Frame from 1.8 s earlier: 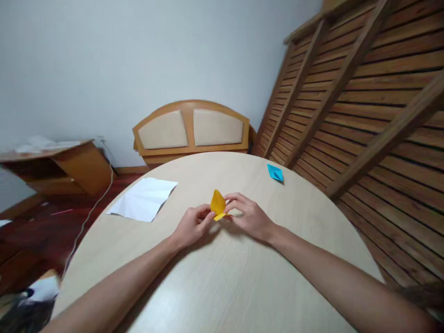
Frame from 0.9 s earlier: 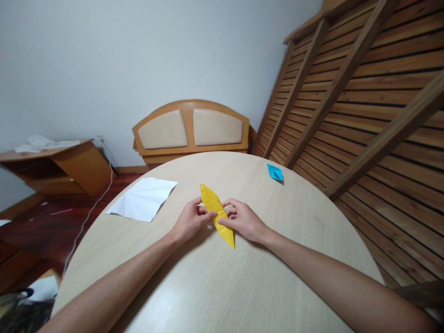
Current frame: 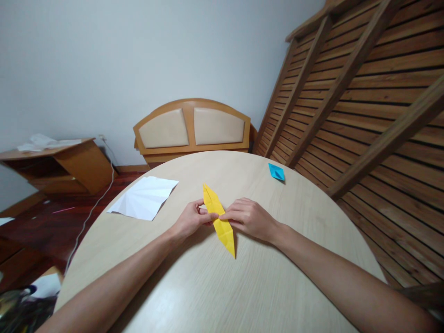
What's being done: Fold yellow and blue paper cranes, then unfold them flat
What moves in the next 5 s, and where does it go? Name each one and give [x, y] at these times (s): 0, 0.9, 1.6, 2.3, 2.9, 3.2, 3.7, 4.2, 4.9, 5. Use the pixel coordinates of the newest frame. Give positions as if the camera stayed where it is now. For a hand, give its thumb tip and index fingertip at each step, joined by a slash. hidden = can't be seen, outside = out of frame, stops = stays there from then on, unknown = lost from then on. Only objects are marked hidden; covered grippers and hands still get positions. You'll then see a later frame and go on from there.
yellow origami paper: [220, 220] [218, 219] [218, 201] [219, 205] [223, 212] [222, 213] [223, 221] [224, 223] [221, 209] [221, 209]
left hand: [222, 217]/[218, 208] [222, 219]/[220, 212] [220, 215]/[219, 205] [222, 213]/[221, 218] [221, 215]/[217, 228] [223, 216]/[222, 225] [224, 217]/[221, 226] [224, 222]/[222, 229] [219, 209]/[220, 205] [218, 209]/[215, 202]
right hand: [225, 222]/[218, 222] [225, 221]/[220, 221] [228, 213]/[224, 214] [221, 213]/[222, 215] [221, 217]/[230, 219] [222, 219]/[229, 222] [220, 218]/[227, 222] [221, 210]/[224, 216] [223, 209]/[229, 203] [222, 209]/[227, 204]

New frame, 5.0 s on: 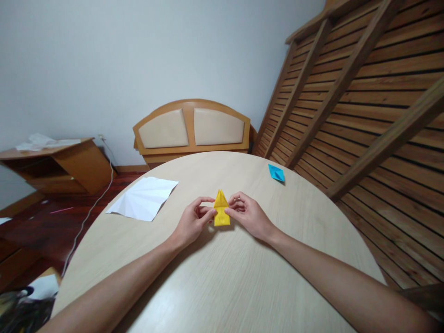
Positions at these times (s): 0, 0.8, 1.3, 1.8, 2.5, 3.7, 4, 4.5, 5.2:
yellow origami paper: [221, 210] [221, 209] [221, 208] [222, 209] [221, 206] [217, 202] stops
left hand: [219, 211]/[216, 203] [214, 212]/[218, 213] [217, 212]/[212, 205] [215, 214]/[219, 209] [216, 211]/[220, 203] [215, 206]/[212, 203] [218, 208]/[215, 203] [220, 214]/[215, 206] [219, 213]/[217, 213]
right hand: [223, 210]/[228, 205] [226, 210]/[223, 212] [225, 213]/[228, 205] [226, 214]/[226, 204] [225, 212]/[221, 202] [224, 212]/[224, 212] [222, 214]/[220, 209] [218, 219]/[220, 205] [224, 212]/[220, 208]

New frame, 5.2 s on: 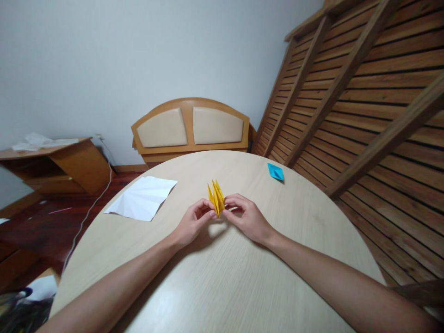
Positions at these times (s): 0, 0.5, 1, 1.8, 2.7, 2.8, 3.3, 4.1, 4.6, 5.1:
yellow origami paper: [217, 200] [217, 200] [219, 201] [223, 215] [225, 223] [226, 225] [224, 227] [220, 207] stops
left hand: [218, 212]/[216, 212] [221, 216]/[217, 210] [217, 208]/[212, 197] [226, 221]/[215, 224] [227, 228]/[217, 229] [228, 230]/[217, 230] [227, 233]/[217, 231] [218, 209]/[219, 213] [217, 210]/[212, 205] [215, 209]/[217, 210]
right hand: [223, 212]/[219, 207] [221, 214]/[221, 207] [223, 211]/[228, 202] [219, 218]/[222, 219] [219, 219]/[222, 222] [220, 217]/[225, 225] [222, 208]/[226, 221] [223, 210]/[228, 199] [222, 211]/[225, 202] [225, 208]/[222, 208]

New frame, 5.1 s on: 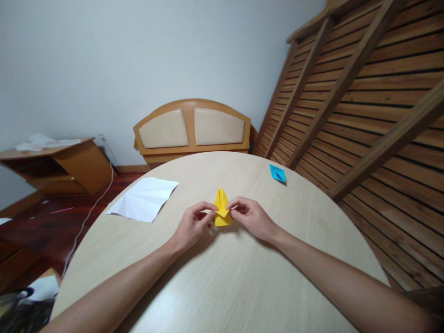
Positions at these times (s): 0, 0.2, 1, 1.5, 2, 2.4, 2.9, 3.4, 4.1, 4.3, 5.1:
left hand: [218, 212]/[220, 212] [217, 214]/[222, 214] [219, 211]/[217, 211] [220, 213]/[220, 210] [218, 213]/[219, 211] [217, 213]/[217, 212] [217, 212]/[218, 212] [216, 213]/[221, 212] [220, 212]/[213, 204] [221, 213]/[213, 205] [224, 217]/[220, 215]

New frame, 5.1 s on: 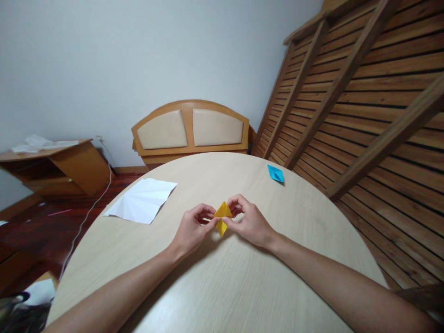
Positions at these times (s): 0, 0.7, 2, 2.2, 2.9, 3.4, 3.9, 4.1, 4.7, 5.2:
yellow origami paper: [223, 217] [220, 214] [221, 208] [221, 208] [219, 211] [220, 214] [219, 210] [218, 210] [220, 216] [221, 218]
right hand: [225, 219]/[226, 209] [226, 216]/[226, 208] [225, 213]/[221, 208] [225, 214]/[222, 209] [224, 213]/[220, 210] [223, 214]/[221, 212] [225, 211]/[220, 210] [224, 211]/[219, 210] [222, 213]/[222, 214] [221, 215]/[221, 218]

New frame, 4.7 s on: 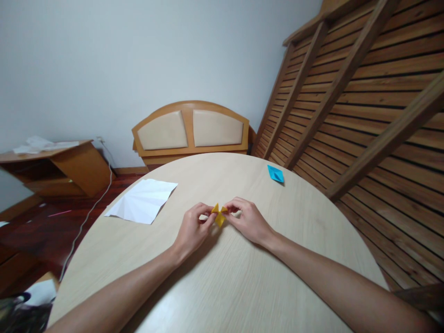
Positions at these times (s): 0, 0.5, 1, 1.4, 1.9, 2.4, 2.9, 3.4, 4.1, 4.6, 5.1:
yellow origami paper: [220, 216] [221, 217] [220, 216] [221, 215] [221, 216] [222, 219] [222, 220] [223, 223] [222, 228] stops
left hand: [218, 212]/[219, 215] [220, 213]/[219, 217] [219, 212]/[217, 218] [218, 211]/[218, 218] [216, 211]/[219, 213] [215, 212]/[218, 212] [218, 212]/[220, 215] [221, 215]/[223, 217] [221, 216]/[222, 221] [223, 218]/[223, 223] [225, 220]/[223, 224]
right hand: [223, 212]/[223, 214] [221, 215]/[222, 217] [224, 212]/[220, 214] [226, 210]/[224, 215] [228, 210]/[225, 212] [228, 210]/[224, 211] [227, 208]/[221, 208] [227, 208]/[221, 202] [228, 214]/[216, 210] [230, 219]/[217, 213] [230, 220]/[226, 220]

